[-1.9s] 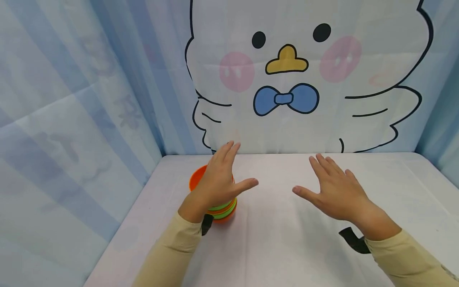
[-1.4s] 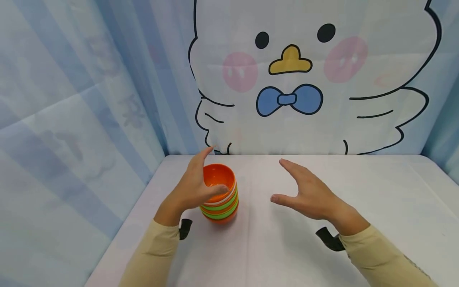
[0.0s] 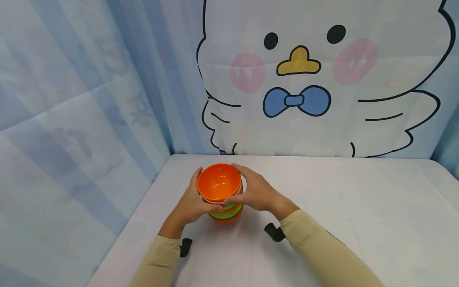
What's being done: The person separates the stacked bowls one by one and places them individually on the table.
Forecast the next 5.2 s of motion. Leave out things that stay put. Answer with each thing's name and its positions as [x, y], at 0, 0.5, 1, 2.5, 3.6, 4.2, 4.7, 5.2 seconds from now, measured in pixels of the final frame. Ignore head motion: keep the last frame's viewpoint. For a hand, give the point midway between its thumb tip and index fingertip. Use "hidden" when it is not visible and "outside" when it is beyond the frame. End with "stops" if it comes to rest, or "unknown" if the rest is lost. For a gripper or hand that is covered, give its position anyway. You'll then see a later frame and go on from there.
orange bowl: [219, 183] [218, 183] [221, 176] [267, 168] stops
right hand: [229, 181] [226, 179] [231, 173] [273, 168] [275, 167] [276, 167] [277, 167] [278, 162]

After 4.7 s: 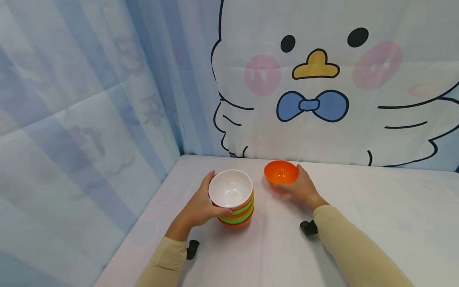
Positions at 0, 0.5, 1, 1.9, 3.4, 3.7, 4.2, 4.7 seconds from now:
white bowl: [231, 189] [231, 189] [231, 189] [232, 190] [274, 175] [296, 175] [313, 176] [319, 175]
right hand: [288, 173] [291, 168] [256, 179] [236, 186] [279, 174] [299, 173] [316, 175] [324, 175]

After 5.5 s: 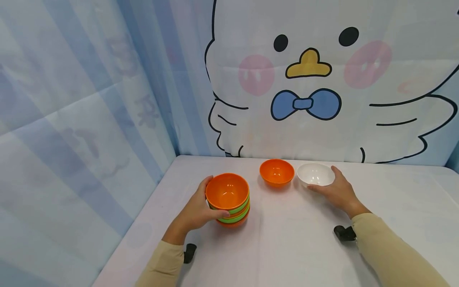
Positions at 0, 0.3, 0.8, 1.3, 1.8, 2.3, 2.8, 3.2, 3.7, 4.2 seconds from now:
right hand: [321, 175] [319, 174] [319, 175] [319, 174] [308, 165] [266, 173] [238, 186] [235, 189] [233, 190] [236, 186]

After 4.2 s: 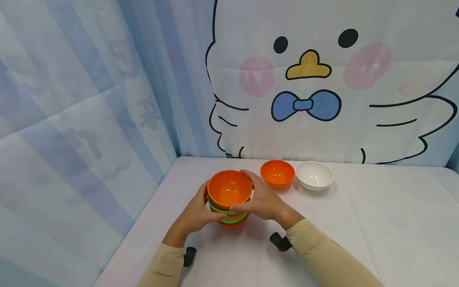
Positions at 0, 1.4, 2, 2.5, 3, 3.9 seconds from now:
orange bowl: [229, 189] [276, 189] [279, 202] stops
right hand: [236, 187] [281, 189] [282, 199] [285, 200] [285, 199] [278, 190]

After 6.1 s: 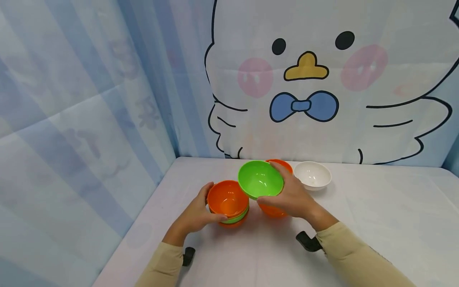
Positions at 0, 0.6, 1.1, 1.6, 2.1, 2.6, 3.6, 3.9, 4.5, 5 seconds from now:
green bowl: [260, 179] [301, 186] [316, 195] [318, 200] [319, 202] stops
right hand: [264, 179] [304, 185] [319, 194] [323, 199] [323, 201] [323, 202] [321, 193] [292, 189] [238, 195] [232, 196]

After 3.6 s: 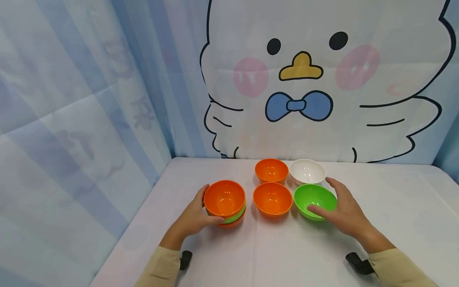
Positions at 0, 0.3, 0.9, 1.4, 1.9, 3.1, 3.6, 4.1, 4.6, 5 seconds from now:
orange bowl: [224, 199] [224, 199] [224, 199] [224, 199] [228, 194] [274, 219] [278, 230] [277, 236] stops
right hand: [316, 191] [288, 188] [234, 195] [229, 196] [234, 191] [279, 218] [282, 227] [280, 233] stops

